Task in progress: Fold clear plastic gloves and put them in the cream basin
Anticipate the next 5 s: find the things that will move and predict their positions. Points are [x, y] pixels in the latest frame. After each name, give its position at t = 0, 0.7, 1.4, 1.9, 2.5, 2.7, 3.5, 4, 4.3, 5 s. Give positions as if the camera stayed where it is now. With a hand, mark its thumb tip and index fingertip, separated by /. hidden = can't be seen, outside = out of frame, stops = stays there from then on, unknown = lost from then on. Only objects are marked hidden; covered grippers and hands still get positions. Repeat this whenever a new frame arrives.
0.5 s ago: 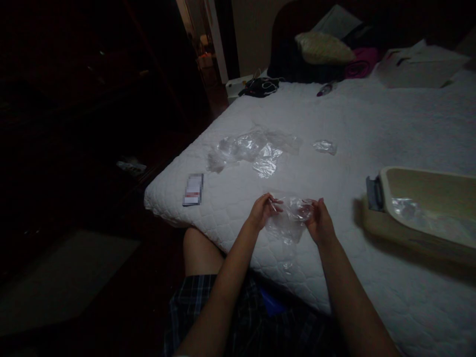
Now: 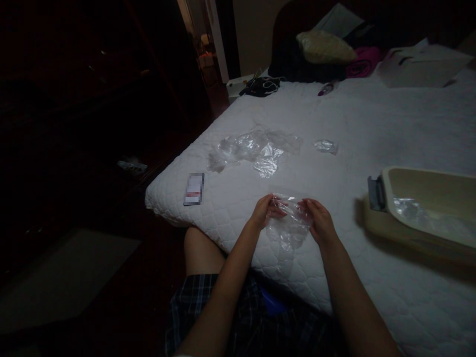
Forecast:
clear plastic glove: [289, 222] [297, 219] [296, 215] [294, 214] [295, 218] [294, 217] [295, 216] [292, 218] [292, 214] [296, 213]
left hand: [273, 194]/[279, 199] [280, 206]/[279, 201] [273, 204]/[272, 203] [273, 203]/[272, 203] [271, 202]/[271, 202] [270, 201]/[269, 201] [270, 200]/[268, 200] [272, 202]/[272, 201] [275, 205]/[276, 206] [277, 228]/[285, 217]
right hand: [306, 201]/[304, 201] [318, 191]/[317, 191] [328, 206]/[341, 196] [308, 233]/[304, 224] [336, 247]/[340, 235] [304, 255]/[297, 240] [311, 245]/[322, 236] [302, 203]/[300, 198] [303, 206]/[302, 199] [306, 206]/[303, 199]

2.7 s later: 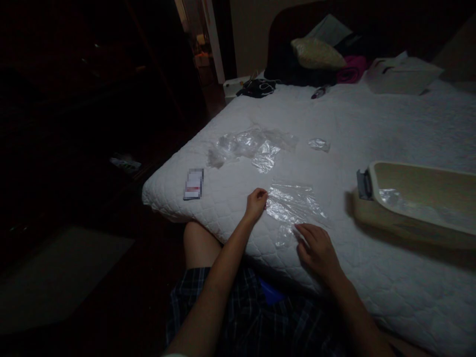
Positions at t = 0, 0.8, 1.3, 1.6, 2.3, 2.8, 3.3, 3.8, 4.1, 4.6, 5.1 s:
left hand: [268, 194]/[267, 195] [268, 194]/[267, 194] [271, 195]/[271, 195] [274, 197]/[275, 199] [276, 219]/[283, 208] [270, 228]/[273, 229] [271, 208]/[277, 202] [272, 205]/[277, 201] [270, 200]/[273, 196] [265, 206]/[273, 209] [268, 210]/[276, 210]
right hand: [301, 243]/[294, 228] [308, 232]/[317, 225] [298, 195]/[296, 191] [300, 199]/[298, 193] [302, 198]/[299, 192] [301, 198]/[299, 192] [312, 196]/[310, 192] [334, 189]/[322, 188] [338, 192]/[334, 191] [267, 234]/[263, 228] [270, 229]/[263, 227]

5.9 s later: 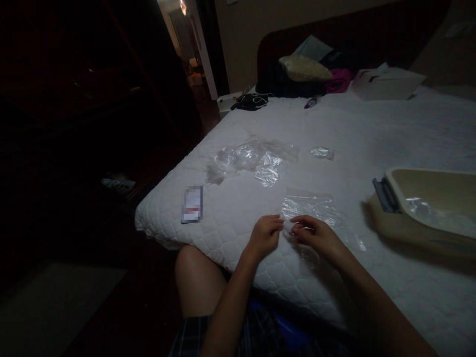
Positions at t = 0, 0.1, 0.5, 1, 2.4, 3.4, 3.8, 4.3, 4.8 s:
left hand: [276, 229]/[286, 228] [277, 230]/[285, 228] [283, 229]/[284, 229] [287, 229]/[286, 227] [283, 229]/[286, 223] [293, 244]/[298, 238] [293, 244]/[298, 239] [292, 243]/[296, 239] [286, 241]/[295, 235]
right hand: [291, 229]/[290, 223] [291, 230]/[289, 223] [298, 223]/[296, 213] [300, 224]/[298, 222] [315, 235]/[307, 226] [315, 255]/[306, 245] [314, 229]/[312, 218] [306, 225]/[302, 224] [327, 230]/[321, 224]

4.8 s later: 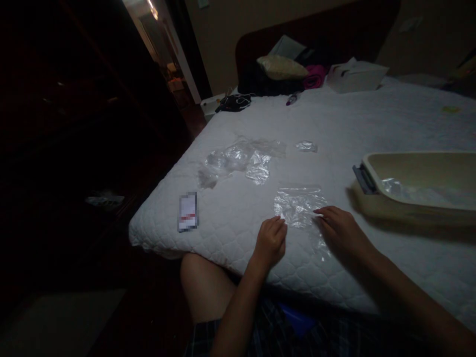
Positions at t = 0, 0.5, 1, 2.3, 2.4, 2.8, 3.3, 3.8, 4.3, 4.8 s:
left hand: [282, 234]/[290, 228] [302, 243]/[308, 232] [301, 242]/[306, 233] [301, 243]/[306, 233] [302, 244]/[306, 234] [302, 244]/[307, 232] [302, 244]/[307, 232] [302, 244]/[306, 232] [301, 243]/[306, 233] [319, 244]/[323, 237]
right hand: [318, 218]/[312, 213] [338, 256]/[321, 250] [333, 248]/[319, 242] [314, 223]/[315, 220] [314, 222]/[316, 220] [314, 223]/[316, 218] [315, 224]/[315, 224] [311, 228]/[304, 222] [328, 227]/[321, 219] [354, 223]/[350, 218]

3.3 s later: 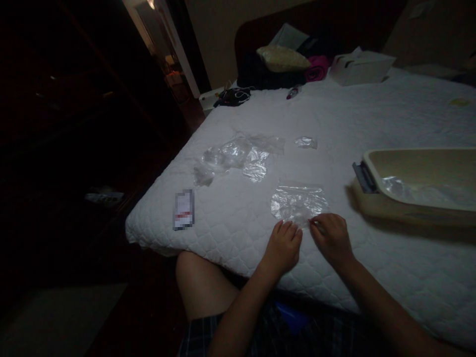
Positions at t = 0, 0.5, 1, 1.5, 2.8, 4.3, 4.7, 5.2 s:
clear plastic glove: [299, 204] [299, 203] [301, 206] [304, 206] [304, 204] [308, 205] [303, 206] [305, 211]
left hand: [298, 243]/[303, 232] [298, 243]/[302, 232] [297, 243]/[302, 232] [315, 244]/[319, 237] [323, 221]/[326, 223] [302, 225]/[309, 222] unknown
right hand: [311, 223]/[312, 223] [308, 227]/[301, 221] [325, 226]/[318, 218] [352, 223]/[349, 218] [337, 219]/[332, 206] [330, 225]/[316, 220] [332, 224]/[319, 217] [348, 218]/[340, 208]

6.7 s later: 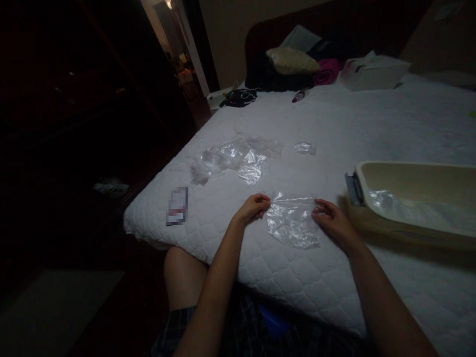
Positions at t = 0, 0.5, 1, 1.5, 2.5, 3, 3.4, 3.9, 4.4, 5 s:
right hand: [313, 214]/[315, 202] [316, 209]/[315, 204] [316, 210]/[316, 207] [315, 211]/[315, 209] [314, 212]/[315, 207] [320, 211]/[322, 205] [326, 211]/[329, 224] [316, 218]/[318, 226] [316, 216]/[315, 219] [312, 217]/[312, 216]

